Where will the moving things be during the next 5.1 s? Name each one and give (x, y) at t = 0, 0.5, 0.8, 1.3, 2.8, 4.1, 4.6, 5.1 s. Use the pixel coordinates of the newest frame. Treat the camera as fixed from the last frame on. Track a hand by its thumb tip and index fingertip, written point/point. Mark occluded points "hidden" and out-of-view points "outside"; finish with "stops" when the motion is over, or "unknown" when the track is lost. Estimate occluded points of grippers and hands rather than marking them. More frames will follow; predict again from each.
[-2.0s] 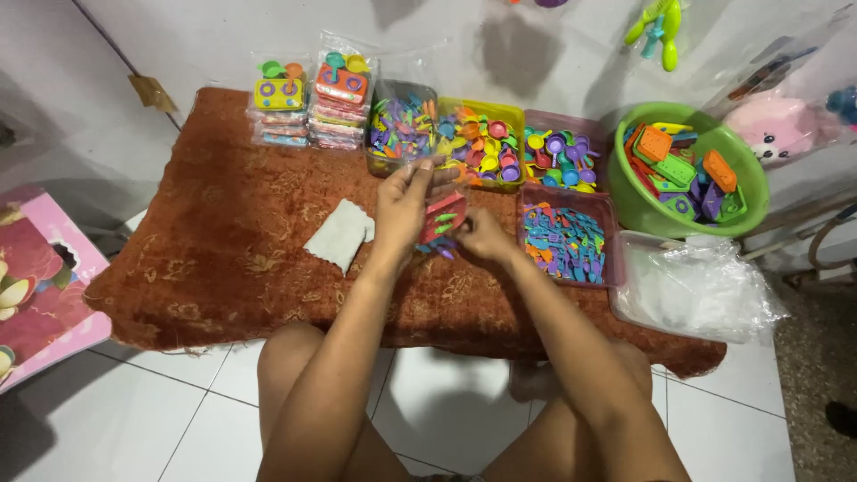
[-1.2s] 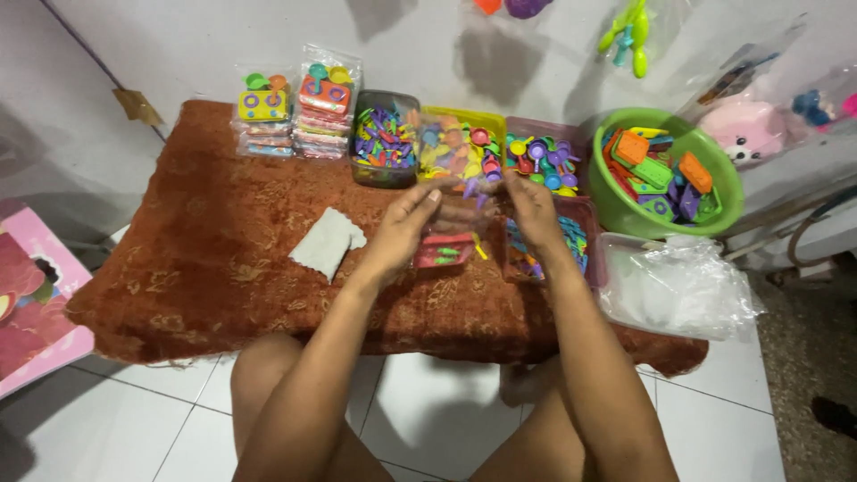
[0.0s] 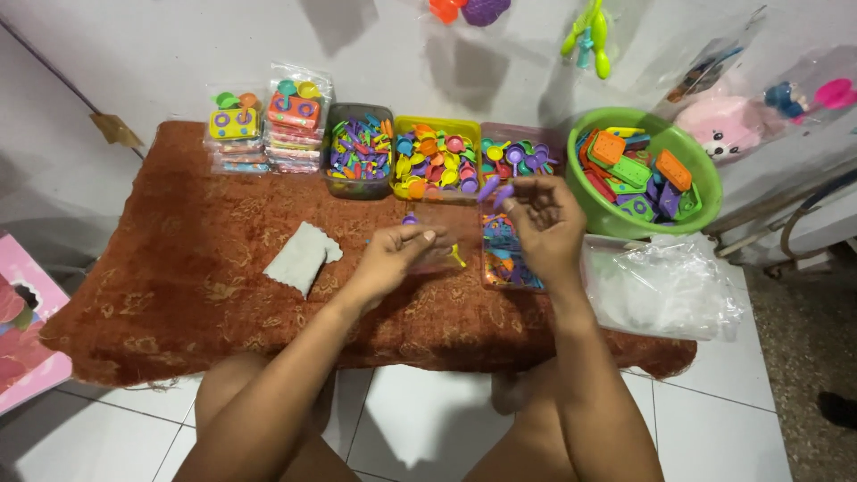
clear plastic bag with red toy stove: (435, 250) (443, 266) (443, 264) (446, 257) (471, 263) (470, 254) (474, 242) (476, 241)
small purple toy pieces: (495, 191) (458, 219) (451, 238) (452, 230) (468, 220) (449, 242) (467, 225) (473, 233)
left hand: (429, 235)/(444, 228) (447, 244)/(459, 237) (442, 241)/(455, 230) (442, 228)/(447, 208) (465, 277)/(483, 266) (453, 256)/(470, 242) (451, 250)/(466, 234) (450, 246)/(465, 234)
right hand: (507, 202)/(522, 182) (468, 221)/(470, 207) (464, 224)/(461, 218) (469, 219)/(470, 211) (491, 204)/(495, 192) (458, 251)/(462, 216) (474, 208)/(474, 199) (475, 218)/(479, 205)

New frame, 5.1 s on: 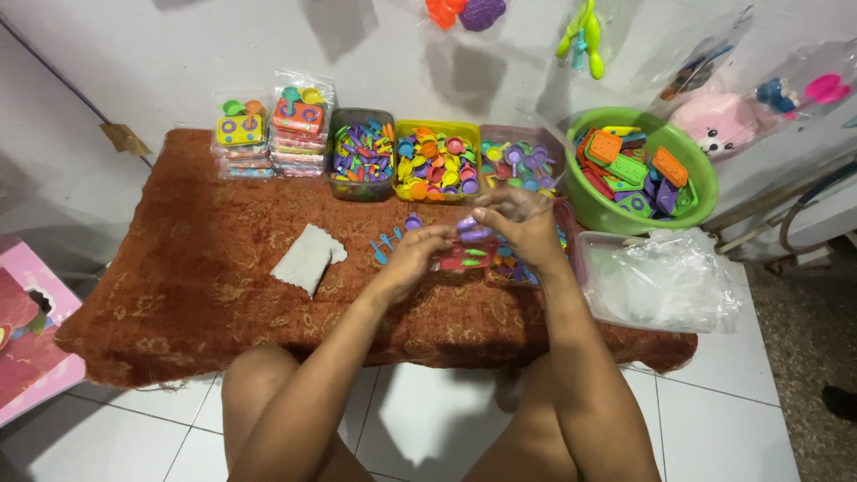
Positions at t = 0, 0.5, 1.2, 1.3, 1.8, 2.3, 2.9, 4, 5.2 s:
clear plastic bag with red toy stove: (475, 237) (470, 236) (465, 231) (460, 233) (464, 234) (467, 229) (465, 224) (458, 231) (469, 232)
small purple toy pieces: (471, 229) (464, 226) (460, 224) (454, 221) (459, 221) (456, 217) (453, 210) (456, 229) (475, 249)
left hand: (450, 243)/(465, 231) (447, 236)/(459, 231) (439, 236)/(448, 229) (444, 228)/(452, 222) (440, 233)/(452, 219) (445, 227)/(453, 215) (441, 222)/(450, 214) (440, 229)/(453, 215) (464, 256)/(458, 229)
right hand: (473, 215)/(477, 201) (475, 215)/(480, 187) (472, 209)/(468, 198) (462, 223)/(465, 198) (469, 207)/(469, 198) (461, 223)/(465, 198) (468, 215)/(468, 195) (466, 218)/(467, 195) (483, 191)/(480, 188)

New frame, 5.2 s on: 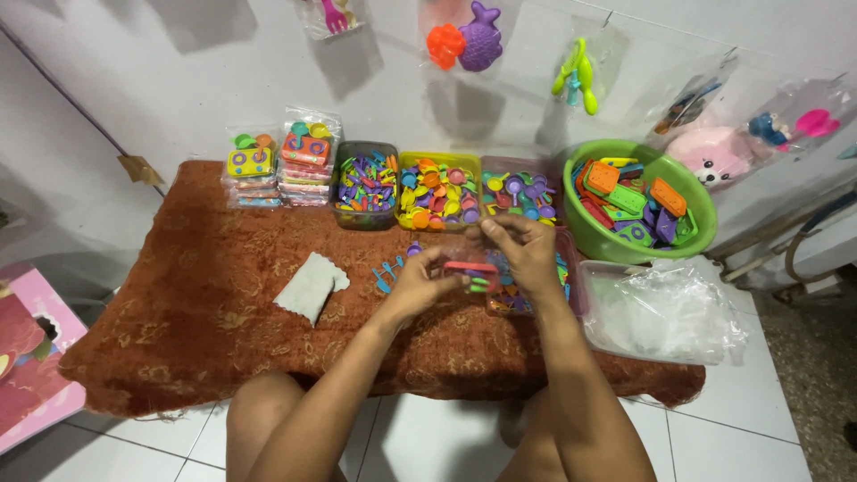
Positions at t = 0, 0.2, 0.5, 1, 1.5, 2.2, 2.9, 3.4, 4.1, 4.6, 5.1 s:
clear plastic bag with red toy stove: (470, 260) (465, 263) (446, 255) (370, 230) (357, 246) (411, 293) (437, 298) (442, 289) (438, 289) (442, 281) (449, 279)
small purple toy pieces: (475, 276) (469, 281) (446, 286) hidden hidden hidden hidden hidden hidden hidden hidden
blue toy utensils: (387, 274) (387, 274) (387, 274) (387, 274) (368, 284) (472, 214) (462, 216) (451, 252) (445, 259) (444, 254) (447, 293)
left hand: (466, 283)/(460, 257) (460, 284)/(457, 255) (439, 242)/(440, 217) (362, 217)/(368, 208) (346, 211)/(353, 204) (421, 256)/(428, 256) (450, 274)/(453, 266) (451, 277)/(449, 267) (445, 269)/(444, 260) (450, 279)/(447, 267) (454, 289)/(451, 272)
right hand: (483, 221)/(480, 218) (471, 230)/(469, 226) (453, 243)/(449, 237) (407, 272)/(403, 268) (382, 275)/(376, 269) (508, 203)/(521, 194) (477, 216)/(487, 206) (460, 241)/(464, 231) (453, 244)/(476, 192) (459, 242)/(462, 228) (459, 238)/(458, 227)

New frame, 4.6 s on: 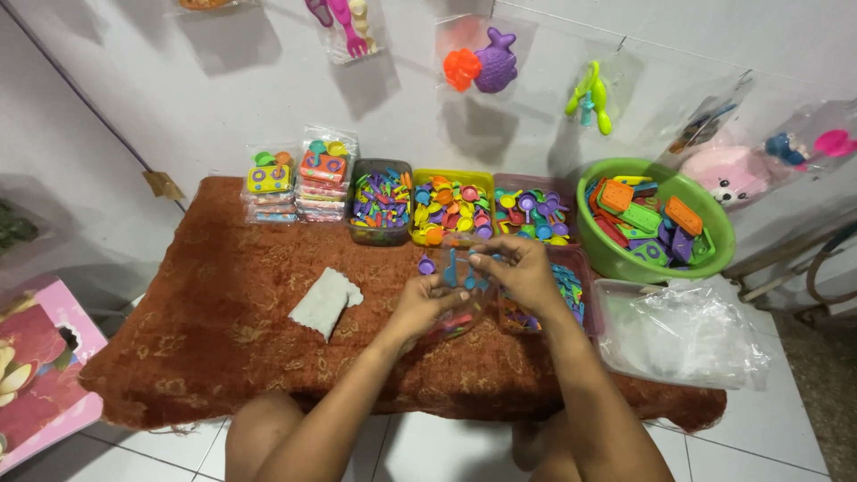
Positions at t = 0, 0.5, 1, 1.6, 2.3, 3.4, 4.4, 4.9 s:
clear plastic bag with red toy stove: (458, 299) (465, 297) (461, 292) (460, 261) (457, 248) (478, 270) (472, 264) (469, 270)
blue toy utensils: (463, 273) (464, 312) (460, 308) (456, 260) (451, 245) (474, 271) (472, 274) (469, 286)
left hand: (466, 296)/(463, 284) (470, 307)/(467, 289) (459, 287)/(456, 272) (464, 293)/(453, 258) (458, 281)/(448, 253) (460, 289)/(464, 276) (456, 282)/(458, 257) (467, 289)/(463, 259)
right hand: (476, 260)/(479, 246) (476, 256)/(475, 245) (467, 289)/(468, 253) (478, 248)/(482, 232) (470, 244)/(475, 243) (471, 248)/(478, 238) (483, 248)/(485, 229) (476, 257)/(473, 248)

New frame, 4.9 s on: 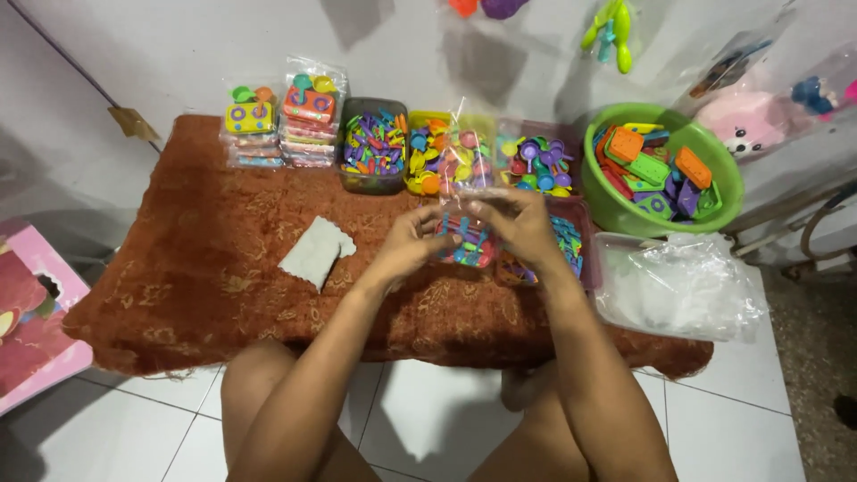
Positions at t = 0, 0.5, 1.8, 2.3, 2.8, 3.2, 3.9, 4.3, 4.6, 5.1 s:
clear plastic bag with red toy stove: (465, 221) (485, 223) (411, 224) (431, 251) (457, 253) (463, 231) (448, 255) stops
blue toy utensils: (465, 238) hidden (412, 219) (430, 260) (450, 269) hidden hidden hidden hidden hidden
yellow toy frying pan: hidden (462, 246) hidden (513, 181) (502, 178) (494, 179) (487, 166) (490, 175) (483, 177) (482, 186)
left hand: (462, 241)/(458, 210) (472, 243)/(442, 200) (388, 188)/(412, 174) (426, 218)/(452, 218) (453, 243)/(462, 233) (452, 219)/(467, 197) (446, 217)/(456, 218) (451, 222)/(453, 223) (450, 220)/(451, 221) (457, 224)/(455, 224)
right hand: (473, 208)/(471, 197) (481, 193)/(489, 185) (450, 258)/(455, 254) (519, 185)/(516, 171) (497, 190)/(508, 169) (486, 191)/(495, 170) (475, 191)/(490, 158) (485, 186)/(498, 170) (470, 197)/(487, 174) (480, 193)/(487, 185)

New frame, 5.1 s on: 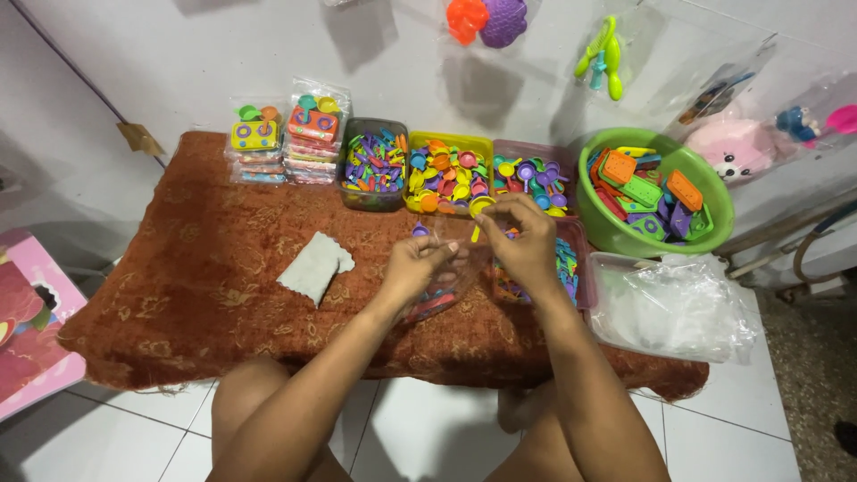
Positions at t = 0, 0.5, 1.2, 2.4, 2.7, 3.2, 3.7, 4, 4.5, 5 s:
yellow toy frying pan: (481, 210) (505, 180) (478, 210) (479, 212) (467, 226) (469, 238) (492, 217) (483, 226) (471, 246) (434, 292)
left hand: (456, 247)/(454, 246) (458, 252)/(456, 248) (458, 251)/(452, 245) (441, 238)/(447, 240) (442, 235)/(447, 239) (441, 236)/(447, 238) (445, 235)/(450, 238) (445, 235)/(450, 237) (442, 234)/(447, 237) (436, 229)/(443, 232)
right hand: (479, 217)/(485, 210) (491, 204)/(510, 176) (473, 222)/(480, 208) (474, 227)/(481, 210) (470, 232)/(476, 212) (468, 240)/(468, 225) (493, 219)/(499, 204) (484, 219)/(487, 205) (477, 234)/(476, 228) (449, 303)/(442, 242)

